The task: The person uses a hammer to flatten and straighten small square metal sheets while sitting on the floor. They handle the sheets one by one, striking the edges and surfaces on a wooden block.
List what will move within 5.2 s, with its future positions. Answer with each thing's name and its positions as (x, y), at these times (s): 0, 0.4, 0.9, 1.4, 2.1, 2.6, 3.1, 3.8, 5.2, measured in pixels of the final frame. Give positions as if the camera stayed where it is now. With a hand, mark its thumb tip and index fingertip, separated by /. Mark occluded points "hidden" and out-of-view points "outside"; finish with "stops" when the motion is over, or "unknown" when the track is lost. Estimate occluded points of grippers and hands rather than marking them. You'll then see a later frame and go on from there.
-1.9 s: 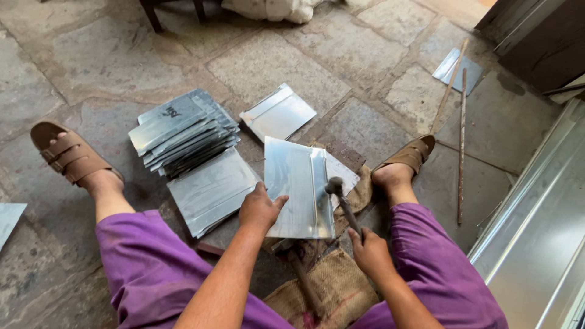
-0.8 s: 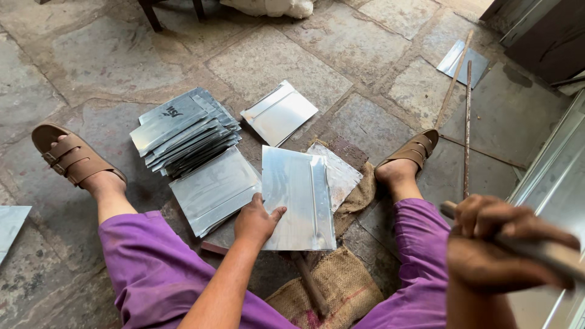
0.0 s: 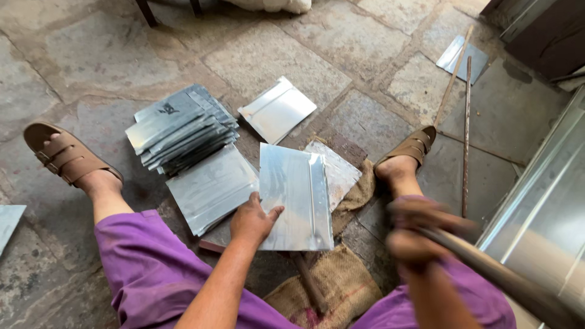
ball-peen hammer with dark handle: (489, 267) (426, 149) (339, 179) (512, 194) (495, 158) (375, 164) (361, 175) (397, 168) (380, 191)
shiny square metal sheet with seam: (294, 198) (295, 198) (295, 200) (292, 192) (283, 160) (283, 160) (283, 161) (285, 165) (291, 175)
left hand: (283, 210)/(256, 198) (281, 207)/(255, 197) (279, 204)/(258, 199) (277, 196)/(257, 194) (269, 165)/(248, 165) (271, 165)/(248, 165) (270, 167)/(248, 166) (272, 171)/(250, 169) (276, 180)/(253, 177)
right hand: (430, 239)/(423, 207) (413, 184)/(409, 193) (349, 198)/(353, 201) (460, 191)/(452, 176) (450, 179)/(446, 177) (372, 182)/(371, 180) (358, 192)/(360, 195) (380, 190)/(376, 193) (356, 200)/(357, 198)

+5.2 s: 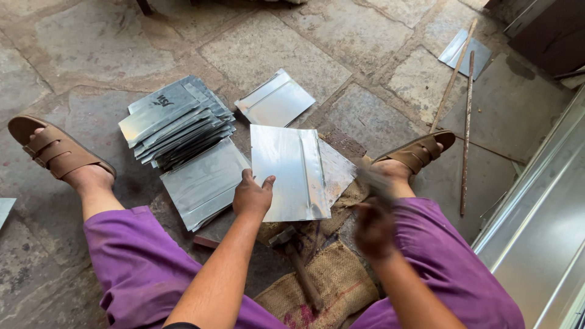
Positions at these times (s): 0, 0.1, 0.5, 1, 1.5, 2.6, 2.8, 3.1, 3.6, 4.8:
ball-peen hammer with dark handle: (378, 195) (339, 197) (459, 214) (438, 174) (392, 162) (366, 161) (454, 174) (347, 179) (345, 187) (348, 178)
shiny square metal sheet with seam: (288, 174) (288, 174) (289, 177) (289, 178) (291, 183) (292, 185) (292, 187) (290, 191) (293, 194) (293, 196)
left hand: (273, 178)/(250, 174) (272, 180)/(249, 175) (273, 180)/(250, 176) (273, 182)/(250, 176) (275, 186)/(251, 179) (274, 191)/(251, 183) (275, 190)/(252, 182) (274, 194)/(252, 188) (277, 197)/(255, 191) (276, 200)/(256, 194)
right hand: (353, 203)/(354, 201) (340, 203)/(345, 201) (404, 200)/(402, 193) (410, 199)/(401, 195) (383, 183)/(376, 187) (369, 177)/(360, 186) (431, 197)/(411, 192) (350, 188)/(351, 197) (355, 194)/(351, 192) (356, 187)/(355, 185)

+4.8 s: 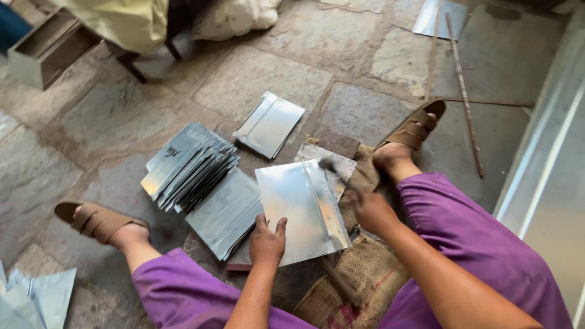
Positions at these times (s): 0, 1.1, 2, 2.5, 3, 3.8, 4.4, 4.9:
ball-peen hammer with dark handle: (344, 182) (376, 171) (342, 138) (343, 166) (345, 181) (381, 159) (486, 143) (409, 152)
shiny square metal sheet with seam: (300, 211) (303, 215) (305, 218) (303, 216) (303, 214) (302, 212) (305, 185) (299, 194)
left hand: (284, 219)/(266, 218) (286, 223)/(268, 220) (285, 227)/(269, 226) (283, 221)/(270, 221) (284, 220)/(270, 222) (283, 213)/(278, 213) (286, 195)/(289, 184) (306, 244)/(297, 225)
right hand: (352, 188)/(352, 186) (368, 179)/(364, 168) (353, 160)/(350, 166) (353, 184)/(354, 185) (352, 191)/(353, 189) (376, 189)/(379, 193) (463, 146)/(458, 165) (391, 156)/(391, 173)

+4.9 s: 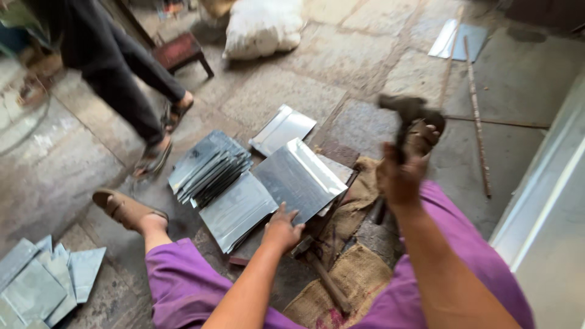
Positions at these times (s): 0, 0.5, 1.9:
ball-peen hammer with dark handle: (402, 142) (384, 182) (488, 223)
shiny square metal sheet with seam: (299, 179) (312, 178) (312, 178)
left hand: (300, 226)/(294, 209) (278, 246)/(271, 231) (303, 222)/(294, 203)
right hand: (384, 143)/(384, 161) (380, 180)/(379, 194) (494, 204)/(478, 224)

